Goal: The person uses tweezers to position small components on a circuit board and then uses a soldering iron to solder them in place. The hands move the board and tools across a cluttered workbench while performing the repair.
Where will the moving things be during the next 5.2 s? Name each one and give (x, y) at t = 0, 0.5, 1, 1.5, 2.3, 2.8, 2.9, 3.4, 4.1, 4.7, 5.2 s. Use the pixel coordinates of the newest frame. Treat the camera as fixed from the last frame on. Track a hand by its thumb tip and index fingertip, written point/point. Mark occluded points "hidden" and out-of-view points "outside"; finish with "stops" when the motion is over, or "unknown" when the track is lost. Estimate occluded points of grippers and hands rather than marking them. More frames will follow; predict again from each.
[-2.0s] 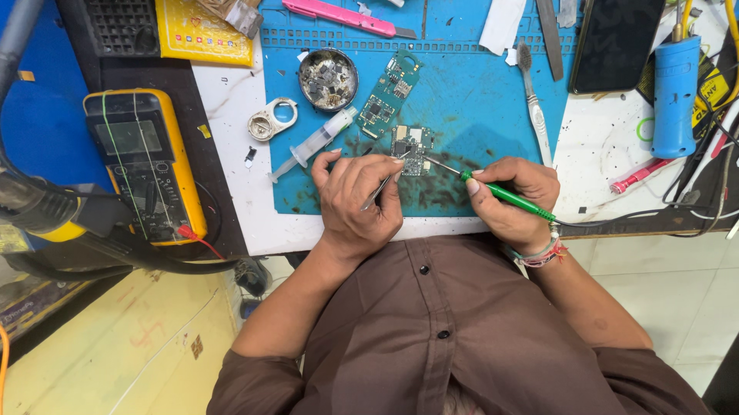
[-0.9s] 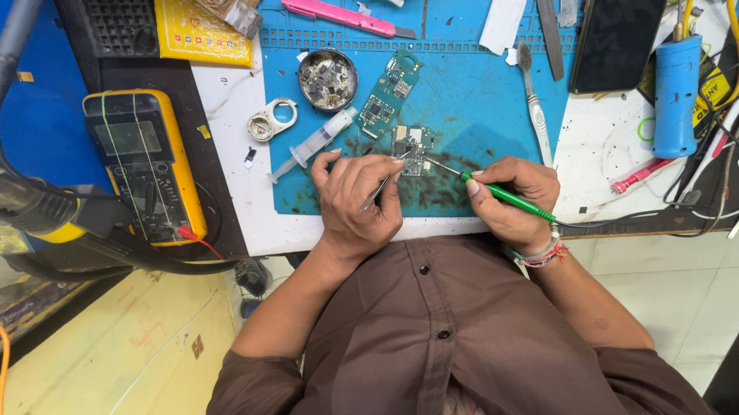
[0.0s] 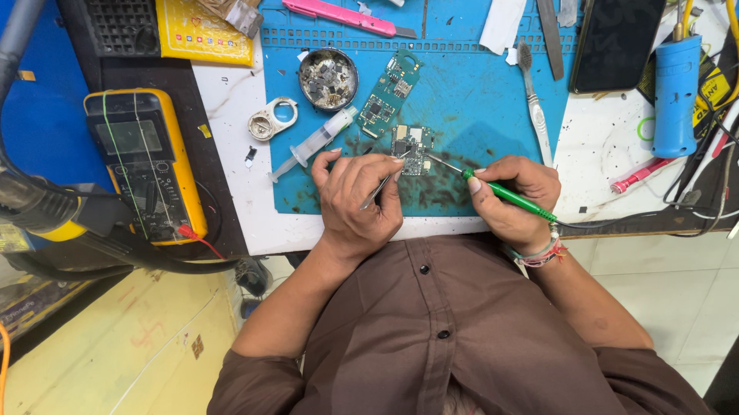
green soldering iron: (492, 188) (491, 186) (490, 188) (490, 188) (490, 189) (489, 187) (489, 187) (494, 184) (489, 178) (470, 139) (488, 207)
metal tweezers: (386, 180) (385, 179) (385, 180) (385, 180) (385, 179) (385, 179) (385, 179) (386, 175) (372, 188) (368, 179) (394, 179)
left hand: (394, 168)/(397, 162) (394, 169)/(397, 163) (394, 169)/(396, 163) (394, 169)/(396, 163) (393, 171)/(396, 162) (393, 169)/(395, 164) (393, 170)/(395, 163) (393, 170)/(395, 163) (388, 183)/(386, 175) (387, 174)/(382, 165) (405, 174)/(403, 168)
right hand: (473, 179)/(480, 177) (473, 179)/(480, 177) (471, 180)/(478, 177) (472, 180)/(479, 177) (471, 180)/(477, 177) (471, 179)/(477, 176) (470, 180)/(477, 177) (479, 174)/(486, 172) (468, 177)/(469, 164) (430, 168)/(456, 129) (473, 198)/(483, 190)

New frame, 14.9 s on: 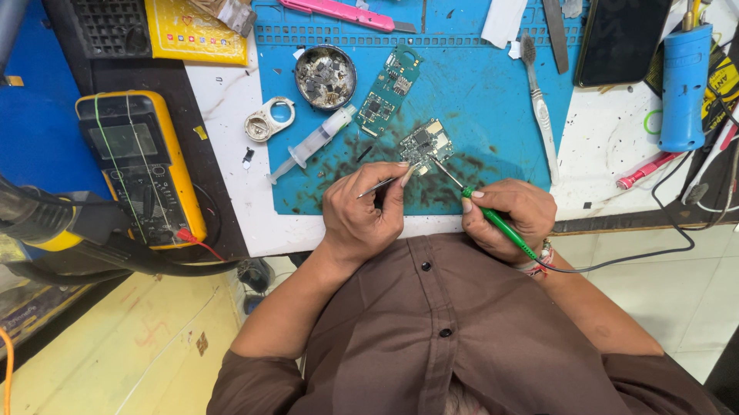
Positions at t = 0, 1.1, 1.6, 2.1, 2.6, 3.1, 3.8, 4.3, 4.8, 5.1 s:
green soldering iron: (485, 210) (462, 145) (481, 201) (478, 201) stops
small square circuit board: (425, 145) (410, 142) stops
right hand: (466, 197)/(480, 196) (439, 155)/(449, 127) (467, 192)/(479, 182) (460, 192)/(473, 186) stops

